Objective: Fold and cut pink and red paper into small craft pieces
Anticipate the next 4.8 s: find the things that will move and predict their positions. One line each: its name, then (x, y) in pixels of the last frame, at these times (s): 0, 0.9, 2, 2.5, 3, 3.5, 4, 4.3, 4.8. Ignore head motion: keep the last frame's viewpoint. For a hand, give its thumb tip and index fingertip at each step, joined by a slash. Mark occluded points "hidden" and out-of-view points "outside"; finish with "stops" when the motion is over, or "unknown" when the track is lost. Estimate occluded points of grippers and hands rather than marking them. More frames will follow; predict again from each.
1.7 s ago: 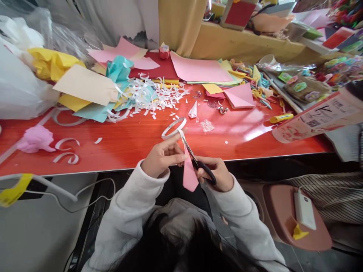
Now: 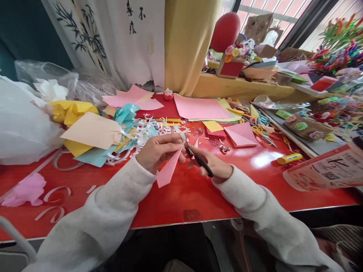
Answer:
black-handled scissors: (194, 155) (193, 159) (210, 149) (205, 154) (205, 155) (213, 151) (214, 150) (224, 142) (201, 167)
folded pink paper piece: (169, 168) (164, 168) (161, 170) (171, 172) (170, 175) (197, 175) (201, 176) (180, 164) (172, 147)
thin roll of double-sided tape: (179, 134) (186, 148) hidden (183, 147) (186, 148) (196, 150) (195, 150) (200, 148) (193, 149)
left hand: (183, 147)/(190, 137) (183, 144)/(184, 148) (180, 148)/(176, 147) (189, 155)/(190, 162) (187, 153)/(192, 159) (199, 169)/(193, 162) (206, 173)/(200, 166) (192, 159)/(192, 158) (177, 147)/(179, 146)
right hand: (196, 174)/(179, 145) (185, 176)/(191, 134) (194, 157)/(196, 144) (193, 158)/(198, 146) (198, 155)/(201, 145) (202, 149)/(210, 137) (201, 149)/(208, 138) (208, 145)/(212, 130) (194, 175)/(187, 174)

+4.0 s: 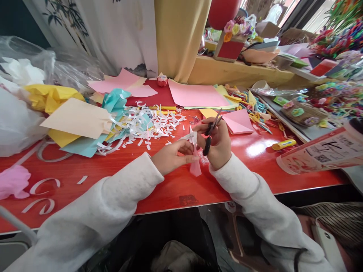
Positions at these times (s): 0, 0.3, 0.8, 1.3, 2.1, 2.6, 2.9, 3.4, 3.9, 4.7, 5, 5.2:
black-handled scissors: (210, 136) (220, 127) (195, 153) (197, 151) (193, 161) (191, 167) (190, 167) (189, 168) (195, 170) (220, 164) (247, 154) (208, 154)
folded pink paper piece: (196, 162) (174, 152) (163, 134) (166, 139) (161, 149) (156, 153) (154, 154) (152, 156) (154, 174) stops
thin roll of double-sided tape: (190, 138) (195, 135) (188, 136) (188, 136) (185, 143) (183, 147) (183, 148) (182, 147) (183, 146) (175, 125) (172, 117) (178, 127)
left hand: (201, 159)/(195, 153) (187, 145)/(187, 145) (170, 133)/(173, 133) (177, 140)/(172, 140) (168, 142)/(165, 143) (167, 145)/(164, 148) (166, 145)/(163, 149) (163, 146)/(159, 150) (157, 156)/(161, 153) (176, 136)/(175, 140) (175, 122)/(167, 127) (186, 130)/(177, 136)
right hand: (196, 135)/(203, 123) (203, 130)/(208, 115) (188, 161)/(181, 161) (184, 154)/(182, 156) (183, 171)/(185, 171) (180, 177)/(190, 177) (179, 176)/(189, 177) (180, 180)/(189, 179) (184, 183)/(188, 176) (215, 166)/(219, 141) (226, 157)/(235, 132) (194, 164)/(194, 150)

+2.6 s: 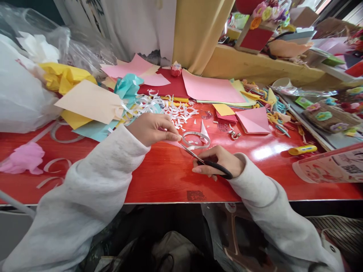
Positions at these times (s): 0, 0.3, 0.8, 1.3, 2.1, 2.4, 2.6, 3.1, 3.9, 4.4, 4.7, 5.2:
black-handled scissors: (203, 162) (202, 161) (200, 163) (206, 166) (234, 163) (268, 154) (223, 150) (225, 152) (226, 153) (235, 152) (221, 155) (238, 132)
folded pink paper piece: (173, 142) (172, 142) (170, 144) (156, 160) stops
thin roll of double-sided tape: (196, 141) (195, 141) (195, 141) (196, 140) (190, 116) (188, 107) (192, 119) (194, 126) (197, 136) (198, 149) (196, 155) (196, 155)
left hand: (180, 136)/(176, 139) (180, 136)/(176, 140) (177, 137)/(171, 141) (167, 147)/(171, 145) (191, 128)/(188, 132) (192, 112)/(182, 117) (204, 122)/(191, 128) (205, 127)/(193, 135) (209, 137)/(196, 145) (198, 156)/(201, 147) (210, 136)/(208, 135) (172, 113)/(169, 115)
right hand: (192, 171)/(200, 172) (190, 170)/(200, 172) (191, 174)/(199, 174) (194, 177)/(197, 171) (228, 164)/(235, 138) (243, 155)/(256, 129) (208, 159)/(206, 144) (211, 164)/(208, 155) (207, 165)/(218, 163) (226, 152)/(234, 146) (217, 158)/(224, 149) (231, 133)/(240, 123)

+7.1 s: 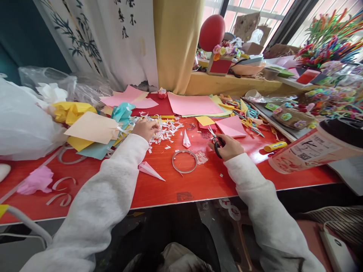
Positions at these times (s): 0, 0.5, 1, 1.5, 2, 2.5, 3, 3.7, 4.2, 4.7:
left hand: (158, 129)/(159, 128) (157, 127)/(158, 127) (161, 124)/(161, 124) (158, 124)/(159, 125) (159, 125)/(162, 120) (163, 125)/(162, 127) (160, 129)/(161, 129) (159, 125)/(160, 124) (159, 126)/(160, 118) (155, 123)/(158, 115)
right hand: (209, 144)/(215, 135) (210, 144)/(215, 136) (209, 144)/(214, 137) (210, 144)/(215, 136) (210, 143)/(215, 136) (210, 144)/(215, 137) (210, 144)/(215, 138) (210, 144)/(216, 137) (211, 145)/(215, 138) (214, 145)/(222, 131)

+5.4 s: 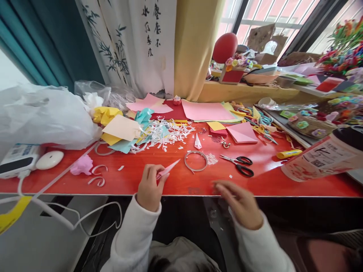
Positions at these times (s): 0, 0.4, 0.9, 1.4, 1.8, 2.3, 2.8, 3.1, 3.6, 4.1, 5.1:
folded pink paper piece: (167, 170) (205, 189) (191, 167) (189, 158) (187, 157) (190, 162) stops
left hand: (167, 172)/(165, 170) (200, 201)/(200, 198) (189, 175)/(191, 172) (186, 167)/(192, 160) (186, 166)/(190, 160) (186, 168)/(190, 165) (187, 170)/(189, 166) (187, 170)/(190, 166) (187, 170)/(189, 166) (186, 170)/(189, 168) (188, 171)/(190, 170)
right hand: (219, 186)/(213, 180) (201, 195)/(196, 193) (196, 176)/(194, 178) (194, 165)/(191, 168) (194, 167)/(191, 165) (192, 168)/(189, 165) (191, 170)/(187, 166) (192, 171)/(187, 169) (192, 171)/(187, 169) (191, 171)/(187, 171) (192, 170)/(185, 168)

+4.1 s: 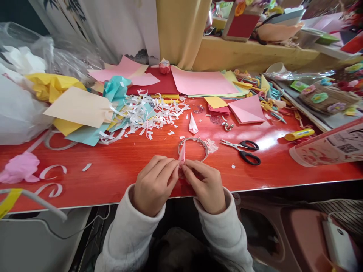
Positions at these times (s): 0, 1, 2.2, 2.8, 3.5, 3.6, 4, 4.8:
folded pink paper piece: (182, 155) (182, 154) (181, 153) (181, 155) (175, 152) (174, 152) (175, 161) (170, 158)
left hand: (177, 168)/(180, 165) (179, 170)/(182, 168) (176, 168)/(177, 168) (174, 168)/(178, 167) (177, 168)/(175, 163) (176, 167)/(179, 154) (174, 165)/(181, 155) (176, 166)/(177, 163)

